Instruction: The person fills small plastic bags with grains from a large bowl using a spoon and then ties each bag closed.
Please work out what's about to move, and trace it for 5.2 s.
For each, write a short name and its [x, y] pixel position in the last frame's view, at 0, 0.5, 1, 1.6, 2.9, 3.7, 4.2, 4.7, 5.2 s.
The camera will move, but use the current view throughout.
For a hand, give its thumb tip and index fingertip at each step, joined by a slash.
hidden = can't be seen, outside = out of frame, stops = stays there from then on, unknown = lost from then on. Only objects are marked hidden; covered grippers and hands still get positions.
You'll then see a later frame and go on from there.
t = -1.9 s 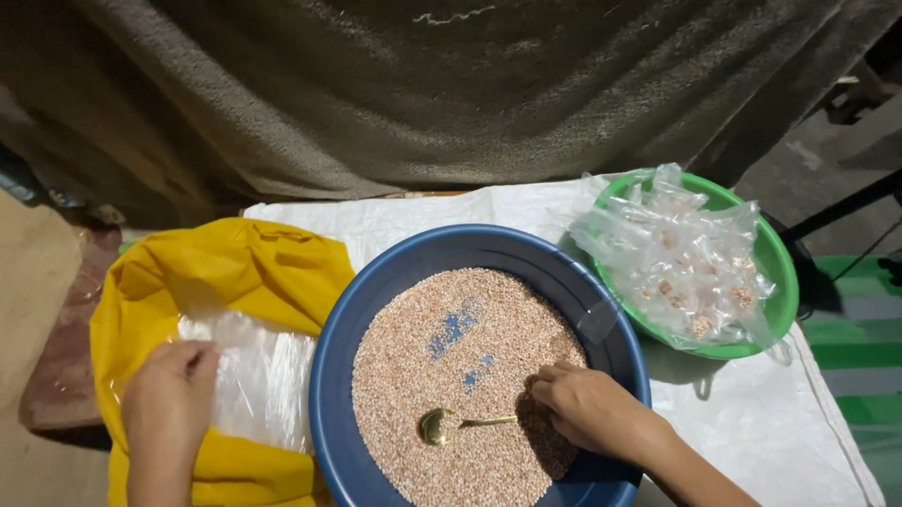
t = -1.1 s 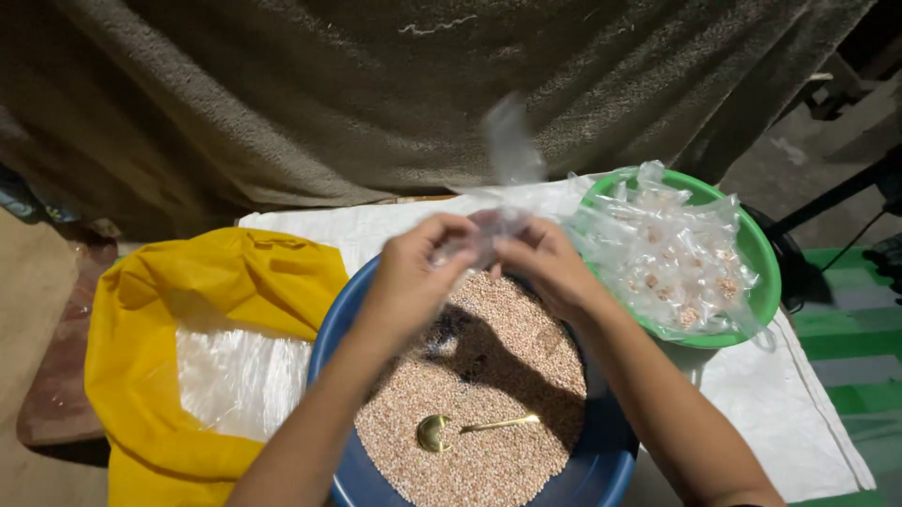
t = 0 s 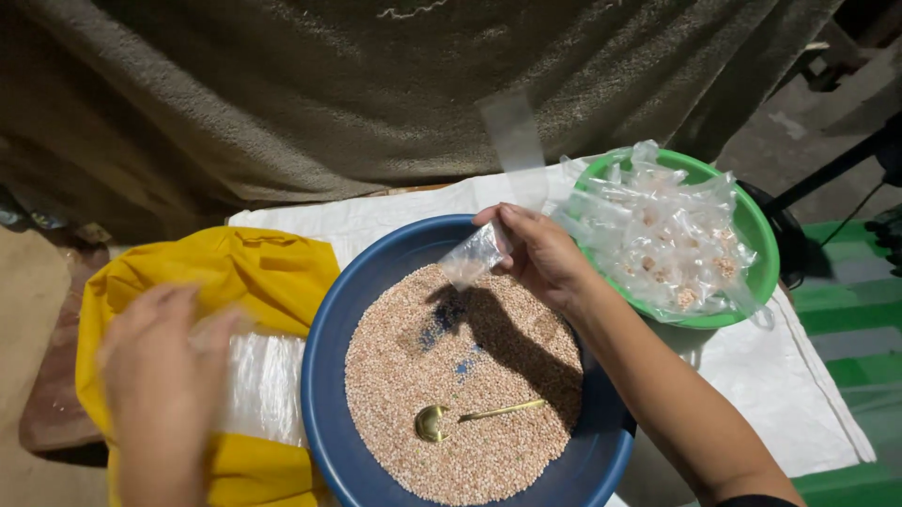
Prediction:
gold metal spoon: [472, 415] [472, 415] [473, 415] [567, 349] [586, 185] [481, 403] stops
narrow clear plastic bag: [514, 204] [481, 283] [426, 304] [439, 294] [440, 307] [444, 289] [461, 290] [497, 161] [495, 138]
narrow clear plastic bag: [211, 335] [192, 339] stops
left hand: [248, 314]/[211, 291] [505, 244]/[503, 243] [453, 229]/[455, 229] [476, 263]/[475, 240] [490, 278]/[481, 246] [489, 254]/[475, 226] [481, 249]/[493, 248] [479, 244]/[484, 274] [464, 238]/[476, 260]
right hand: [498, 210]/[480, 221] [475, 317]/[472, 354] [515, 395]/[499, 392] [613, 344]/[596, 345] [651, 190]/[636, 185] [484, 240]/[486, 227] [461, 227]/[470, 232] [552, 14]/[549, 31] [469, 193]/[455, 185]

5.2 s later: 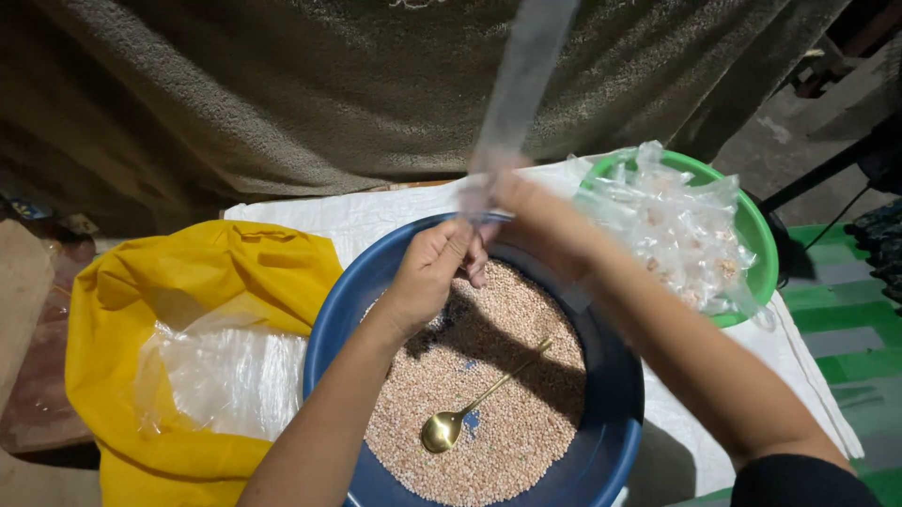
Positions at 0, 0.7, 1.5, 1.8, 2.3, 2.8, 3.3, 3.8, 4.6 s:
narrow clear plastic bag: [505, 134] [540, 158] [462, 214] [424, 244] [453, 256] [449, 199] [439, 228] [428, 212] [448, 231]
left hand: [470, 234]/[481, 257] [500, 248]/[504, 282] [429, 229]/[413, 241] [414, 194]/[419, 203] [468, 241]/[444, 238] [437, 216]/[432, 217] [430, 217]/[431, 221] [431, 208]/[440, 217] [434, 213]/[414, 179]
right hand: [479, 189]/[464, 180] [587, 29]/[577, 91] [521, 154]/[503, 183] [455, 261]/[446, 257] [457, 230]/[455, 219] [476, 187]/[486, 176] [435, 244]/[444, 237] [445, 227]/[446, 223] [456, 225]/[453, 219]

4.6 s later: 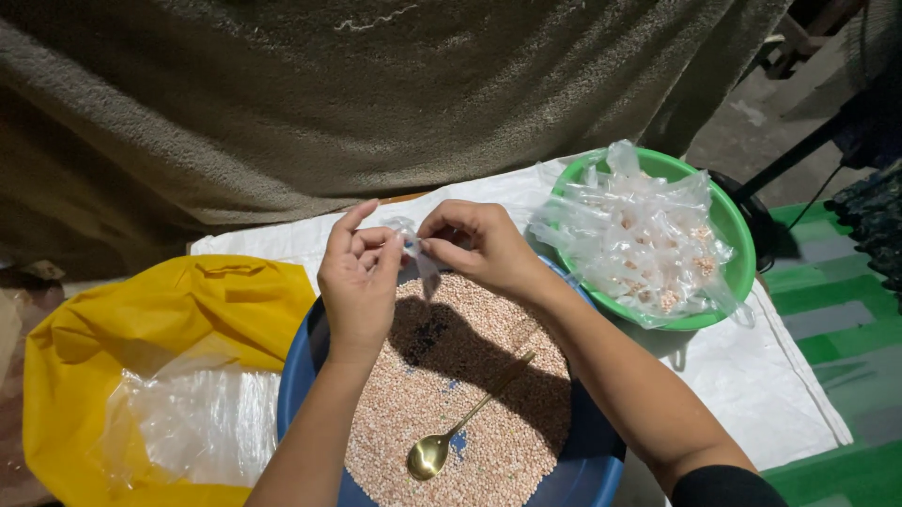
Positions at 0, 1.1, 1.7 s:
narrow clear plastic bag: [158, 377] [167, 379] [155, 358]
left hand: [398, 236]/[374, 203] [214, 392]/[204, 385] [238, 314]/[220, 314]
right hand: [421, 248]/[417, 241] [513, 393]/[491, 372] [511, 383]/[520, 380]

